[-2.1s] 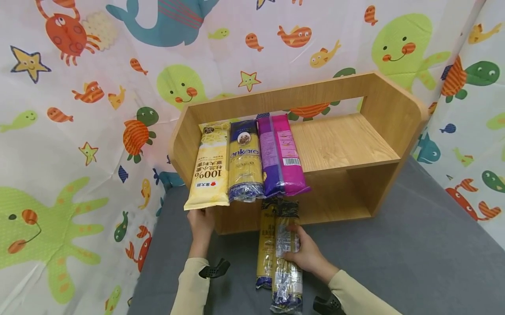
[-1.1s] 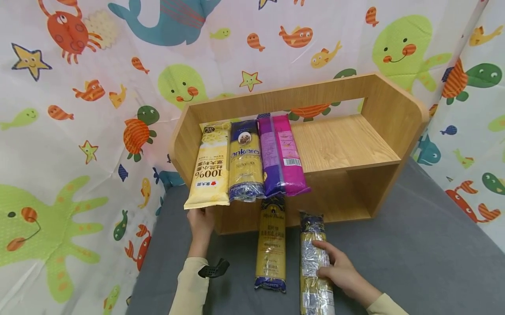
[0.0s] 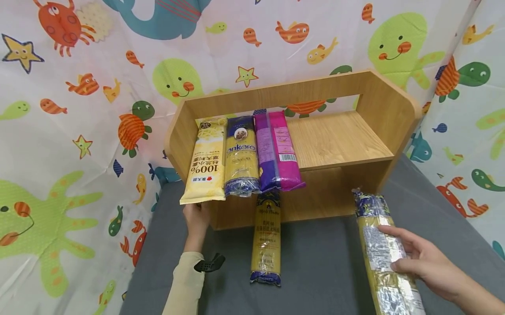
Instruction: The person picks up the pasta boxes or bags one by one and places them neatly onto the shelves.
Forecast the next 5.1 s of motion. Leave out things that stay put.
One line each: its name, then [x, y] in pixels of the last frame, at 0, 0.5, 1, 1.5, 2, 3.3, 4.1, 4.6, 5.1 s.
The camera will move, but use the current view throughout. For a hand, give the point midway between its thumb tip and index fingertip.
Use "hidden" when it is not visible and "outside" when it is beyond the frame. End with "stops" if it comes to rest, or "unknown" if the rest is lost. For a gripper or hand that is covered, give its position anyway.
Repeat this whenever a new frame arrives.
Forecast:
clear spaghetti bag with white labels: [387, 262] [403, 241] [368, 197] [332, 165] [318, 148] [312, 148] stops
right hand: [381, 242] [396, 216] [361, 174] [329, 147] [320, 128] [306, 136] [306, 144] [363, 160] [356, 192]

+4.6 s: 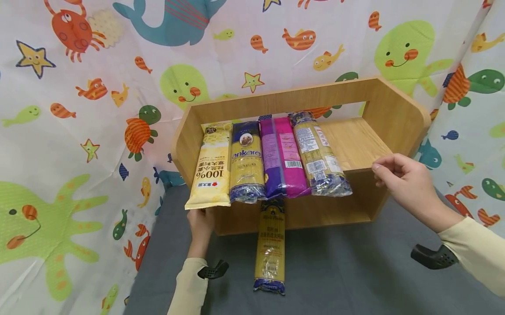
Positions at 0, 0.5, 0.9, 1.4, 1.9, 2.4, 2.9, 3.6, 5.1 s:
yellow spaghetti bag with navy ends: [271, 245] [271, 245] [271, 245] [271, 245] [271, 244] [271, 244] [277, 246] [304, 261] [374, 281]
right hand: [371, 167] [363, 200] [332, 222] [293, 230] [278, 229] [273, 227] [278, 233] [301, 248] [371, 266]

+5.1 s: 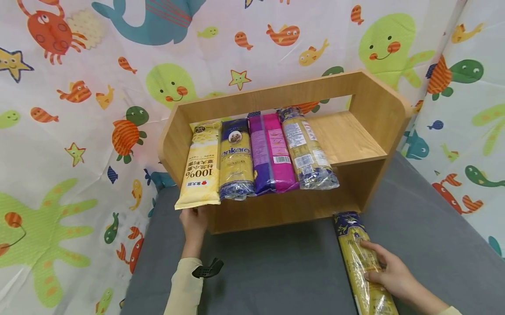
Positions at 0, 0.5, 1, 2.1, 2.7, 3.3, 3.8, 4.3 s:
yellow spaghetti bag with navy ends: [365, 270] [394, 264] [414, 251] [368, 174] [352, 158] [340, 144] stops
right hand: [362, 257] [389, 244] [410, 231] [365, 154] [350, 141] [344, 131] [338, 132] [339, 128]

